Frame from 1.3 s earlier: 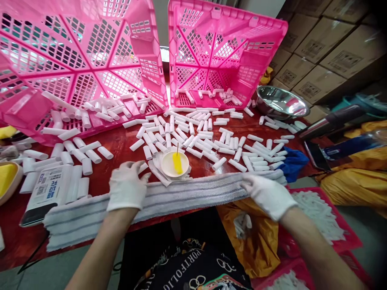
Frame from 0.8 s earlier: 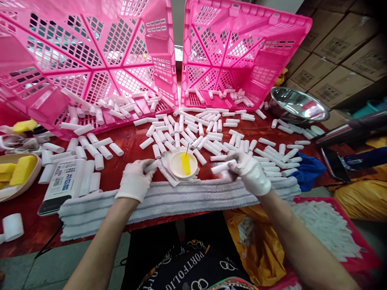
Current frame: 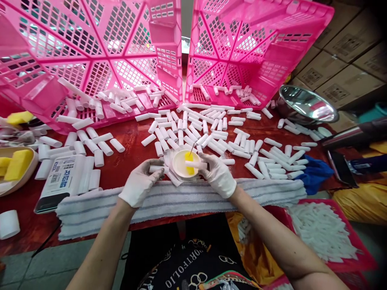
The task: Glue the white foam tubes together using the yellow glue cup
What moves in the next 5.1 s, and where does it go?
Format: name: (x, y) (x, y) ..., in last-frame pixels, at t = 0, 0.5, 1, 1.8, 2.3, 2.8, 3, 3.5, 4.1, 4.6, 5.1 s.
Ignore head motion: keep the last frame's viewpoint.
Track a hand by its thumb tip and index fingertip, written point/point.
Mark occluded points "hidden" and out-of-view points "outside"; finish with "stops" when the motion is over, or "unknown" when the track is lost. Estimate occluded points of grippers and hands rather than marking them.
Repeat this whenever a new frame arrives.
white foam tube: (157, 169) (162, 175) (181, 183) (198, 203) (249, 228) hidden hidden hidden hidden hidden hidden
white foam tube: (195, 164) (192, 173) (200, 179) (213, 205) (264, 224) hidden hidden hidden hidden hidden hidden
white foam tube: (227, 162) (227, 162) (227, 162) (227, 162) (227, 162) (223, 163) (199, 159) (193, 161) (194, 170) (202, 182) (208, 187)
white foam tube: (159, 149) (159, 149) (159, 149) (159, 149) (159, 149) (158, 157) (157, 161) (163, 164) (163, 169) (180, 183) (186, 189)
left hand: (166, 168)/(161, 161) (174, 175)/(167, 168) (186, 183)/(185, 175) (192, 181)/(191, 201) (199, 182)/(202, 176) (160, 154)/(163, 153) (159, 161)/(158, 157) (168, 163)/(164, 160) (171, 169)/(165, 162) (188, 185)/(180, 176) (196, 193)/(191, 184)
right hand: (198, 166)/(196, 161) (197, 174)/(195, 171) (209, 166)/(203, 166) (214, 194)/(220, 199) (257, 203)/(263, 211) (221, 164)/(218, 159) (206, 156)/(199, 153) (199, 162)/(196, 157) (198, 172)/(196, 165) (211, 173)/(207, 172) (213, 171)/(210, 176)

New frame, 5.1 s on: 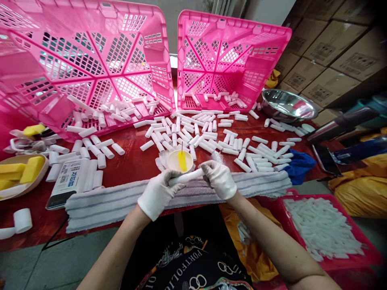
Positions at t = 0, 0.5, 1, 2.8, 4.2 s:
white foam tube: (193, 175) (210, 193) hidden hidden hidden
white foam tube: (177, 180) (202, 193) hidden hidden hidden
white foam tube: (147, 146) (147, 146) (145, 139) (157, 165) (158, 166)
white foam tube: hidden hidden hidden (185, 155) (183, 170)
left hand: (185, 183)/(181, 176) (202, 182)/(203, 189) (150, 145)/(144, 137) (165, 168)/(159, 164) (167, 169)/(163, 165)
right hand: (200, 164)/(199, 170) (214, 178)/(211, 187) (210, 158)/(209, 161) (189, 151)/(189, 153) (188, 170)/(189, 171)

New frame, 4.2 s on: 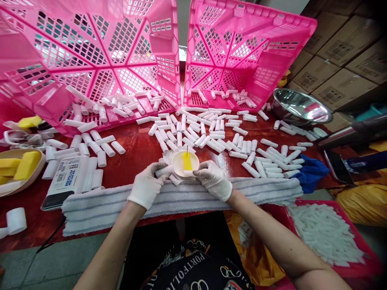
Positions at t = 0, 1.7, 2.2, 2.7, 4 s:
white foam tube: hidden hidden (200, 157) (193, 161) (197, 173)
white foam tube: hidden hidden hidden (171, 145) (176, 180)
left hand: (173, 172)/(168, 166) (161, 150)/(169, 146) (175, 151)/(180, 146) (174, 148)/(172, 142) (187, 181)/(180, 174)
right hand: (195, 174)/(195, 174) (210, 147)/(215, 148) (209, 151)/(201, 153) (198, 163)/(196, 157) (206, 169)/(202, 167)

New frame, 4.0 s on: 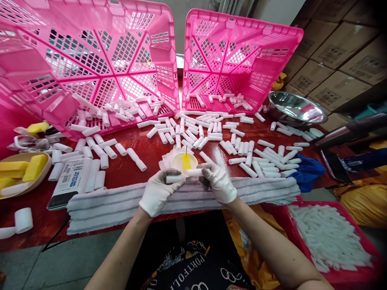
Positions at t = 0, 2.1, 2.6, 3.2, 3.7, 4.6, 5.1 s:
white foam tube: hidden (190, 158) (192, 162) (194, 167) (191, 172) (205, 198) hidden
white foam tube: hidden hidden (160, 174) (151, 169) (158, 173) (199, 199) hidden
left hand: (184, 180)/(178, 174) (148, 159)/(148, 156) (165, 171)/(160, 169) (157, 169)/(154, 163) (166, 173)/(160, 169) (196, 185)/(198, 194) (125, 157)/(113, 154)
right hand: (203, 168)/(200, 167) (196, 157)/(193, 153) (196, 164)/(195, 159) (197, 168)/(196, 165) (193, 172)/(200, 178) (212, 185)/(210, 194) (254, 167)/(251, 176)

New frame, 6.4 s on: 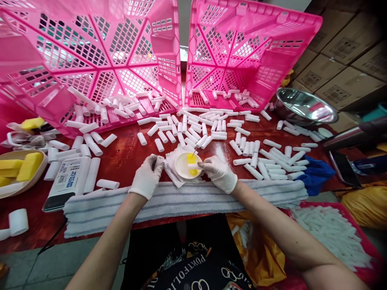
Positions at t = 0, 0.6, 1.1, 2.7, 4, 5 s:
white foam tube: hidden (196, 168) (206, 172) hidden hidden hidden
white foam tube: (158, 163) (157, 169) (176, 182) hidden hidden hidden
long white foam tube: (136, 161) (136, 161) (136, 161) (149, 173) (166, 198) (198, 161)
white foam tube: (108, 184) (108, 184) (108, 184) (119, 173) (163, 170) (172, 166)
left hand: (164, 161)/(160, 159) (163, 165)/(161, 163) (185, 183)/(180, 175) (127, 171)/(127, 163) (166, 169)/(153, 160) (180, 166)/(173, 161)

